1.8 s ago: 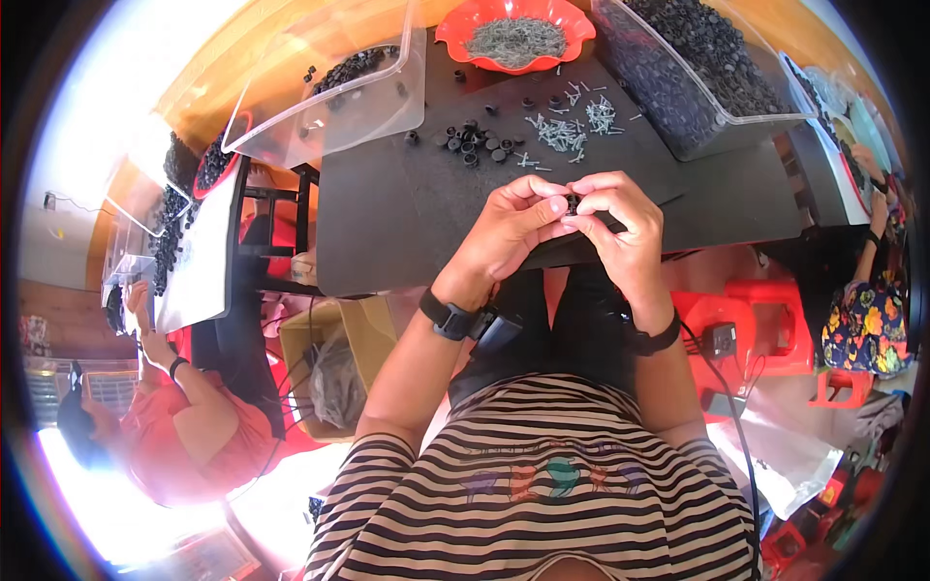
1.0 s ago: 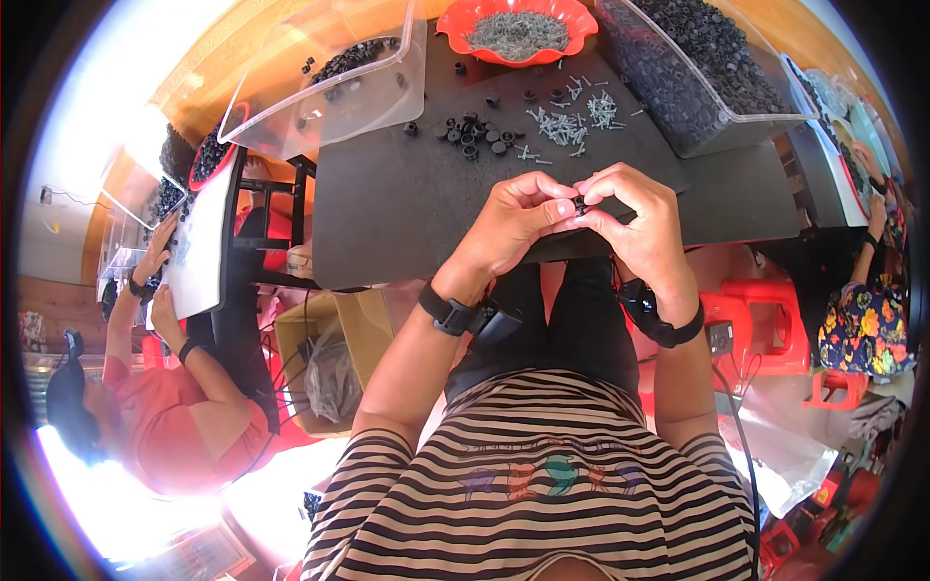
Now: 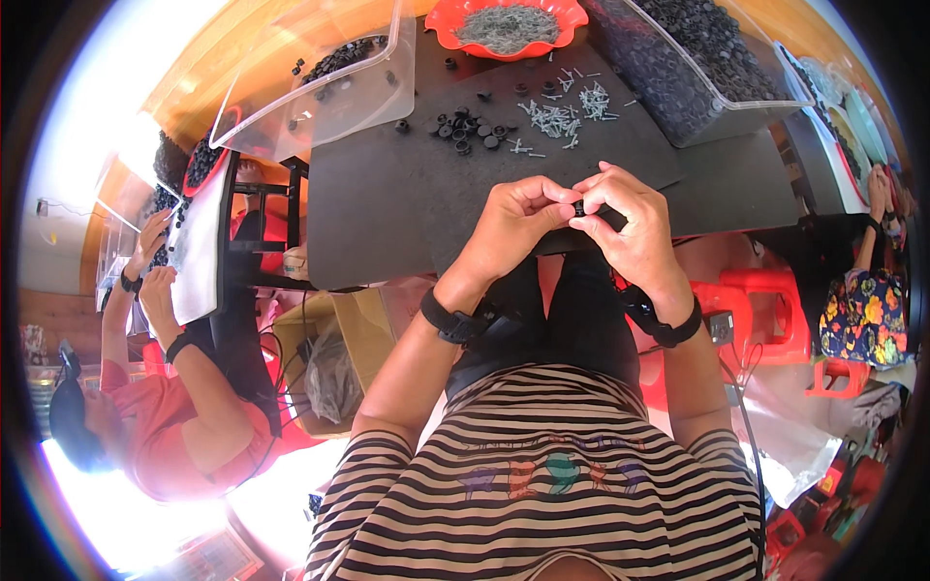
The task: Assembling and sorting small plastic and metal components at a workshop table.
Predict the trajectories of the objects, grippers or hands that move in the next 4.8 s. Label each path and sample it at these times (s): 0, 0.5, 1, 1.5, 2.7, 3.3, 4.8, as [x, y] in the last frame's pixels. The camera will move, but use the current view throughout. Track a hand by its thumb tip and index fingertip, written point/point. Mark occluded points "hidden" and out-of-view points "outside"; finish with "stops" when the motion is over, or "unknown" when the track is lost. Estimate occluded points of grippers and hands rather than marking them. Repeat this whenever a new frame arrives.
black plastic cap: [578, 208] [578, 205] [582, 206] [568, 196] [576, 199] [574, 202] [565, 190]
left hand: [570, 207]/[576, 203] [567, 204]/[577, 200] [571, 204]/[577, 198] [558, 196]/[560, 189] [564, 197]/[566, 173] [565, 206]/[576, 189] [558, 191]/[567, 174]
right hand: [580, 213]/[600, 208] [579, 212]/[598, 209] [582, 210]/[599, 202] [559, 215]/[574, 181] [566, 209]/[570, 182] [569, 215]/[588, 200] [569, 203]/[575, 194]

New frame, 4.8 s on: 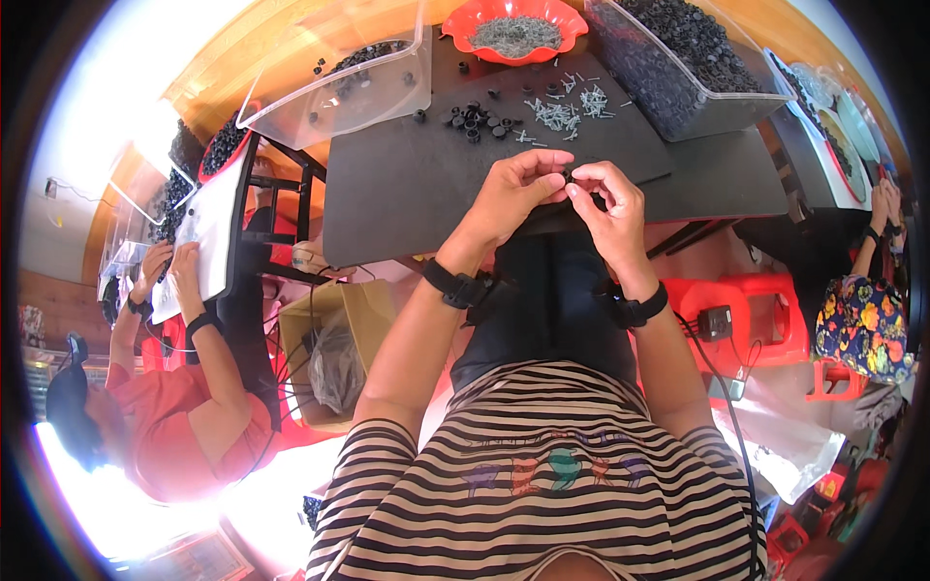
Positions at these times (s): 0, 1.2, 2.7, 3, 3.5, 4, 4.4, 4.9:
black plastic cap: [568, 176] [564, 184] [557, 165] [557, 163] [557, 160] [552, 154] [555, 154] [561, 150]
left hand: [561, 177]/[569, 163] [557, 184]/[564, 172] [546, 169]/[558, 157] [544, 167]/[557, 155] [546, 164]/[558, 152] [539, 157]/[554, 145] [540, 155]/[554, 145] [543, 151]/[562, 144]
right hand: [572, 188]/[577, 180] [566, 195]/[575, 184] [559, 176]/[570, 173] [564, 173]/[575, 171] [558, 173]/[568, 168] [571, 165]/[575, 151] [572, 164]/[578, 149] [579, 158]/[585, 143]

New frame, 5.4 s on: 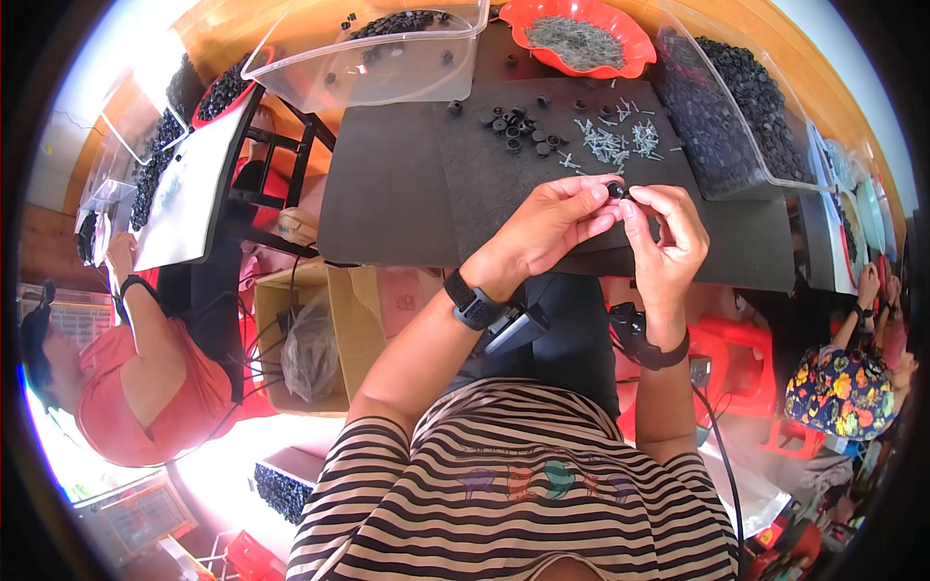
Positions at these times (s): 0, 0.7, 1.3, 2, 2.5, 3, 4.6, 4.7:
black plastic cap: [616, 190] [621, 195] [621, 200] [627, 214] [628, 215] [627, 215] stops
left hand: [596, 187]/[616, 180] [606, 195]/[623, 184] [610, 200]/[622, 189] [617, 215]/[627, 203] [617, 217]/[628, 206] [616, 216]/[626, 205] [606, 210]/[623, 208] [605, 210]/[624, 208]
right hand: [625, 204]/[636, 191] [626, 208]/[635, 197] [623, 212]/[636, 207] [626, 225]/[641, 224] [626, 225]/[642, 219] [625, 223]/[640, 226] [614, 225]/[634, 216] [614, 224]/[634, 215]

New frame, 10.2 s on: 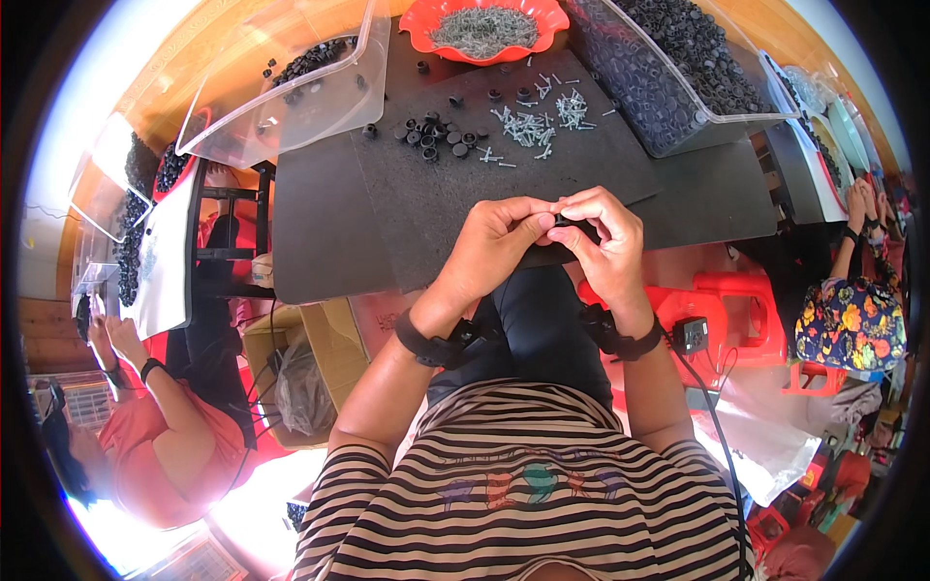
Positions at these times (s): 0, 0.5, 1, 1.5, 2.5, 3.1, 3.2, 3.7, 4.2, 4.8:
small metal pin: hidden hidden hidden hidden hidden [518, 181] [520, 182] [534, 169] [535, 174] [536, 181]
left hand: [548, 218]/[562, 211] [546, 215]/[563, 209] [536, 205]/[548, 192] [333, 56]/[329, 28] [490, 170]/[489, 159] [519, 187]/[513, 179] [516, 185]/[512, 177] [485, 168]/[486, 158] [482, 140]/[488, 131] [505, 188]/[513, 171]
right hand: [550, 231]/[568, 216] [550, 227]/[567, 212] [551, 230]/[563, 194] [567, 212]/[575, 197] [565, 197]/[570, 190] [529, 187]/[526, 179] [527, 186]/[525, 183] [547, 161]/[545, 168] [557, 170]/[563, 168] [548, 184]/[549, 180]

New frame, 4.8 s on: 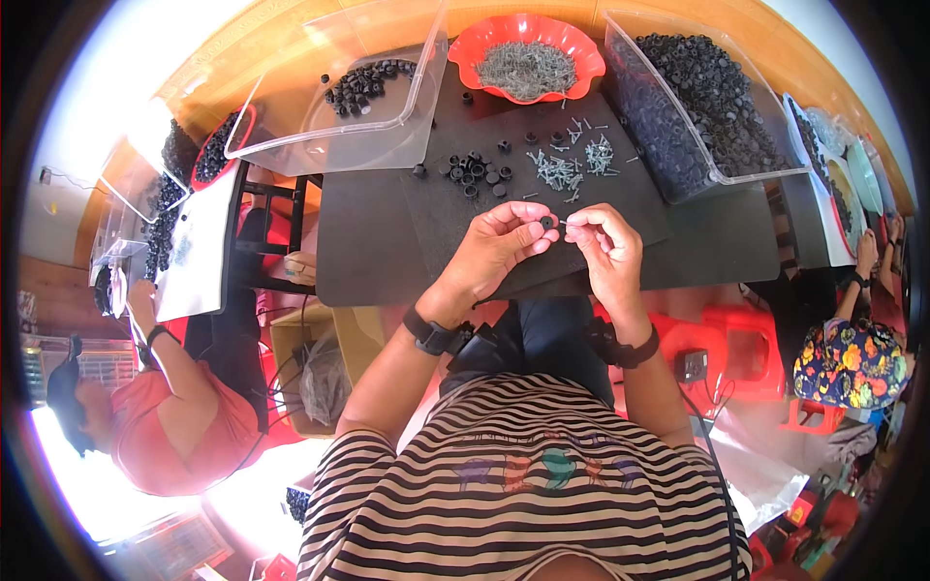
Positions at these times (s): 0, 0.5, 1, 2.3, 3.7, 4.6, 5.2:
small metal pin: [562, 222] [555, 226] [557, 234] [562, 220] [544, 213] hidden hidden
black plastic cap: [500, 190] [500, 190] [500, 190] [492, 197] [536, 215] [547, 227] [547, 232]
left hand: [534, 226]/[543, 210] [537, 231]/[542, 217] [543, 238]/[548, 224] [498, 207]/[500, 187] [520, 217]/[530, 202] [531, 231]/[541, 218] [531, 234]/[541, 221]
right hand: [573, 226]/[574, 222] [565, 226]/[564, 224] [563, 237]/[567, 232] [564, 224]/[566, 215] [549, 220]/[552, 210] [549, 238]/[564, 228] [544, 243]/[557, 221]

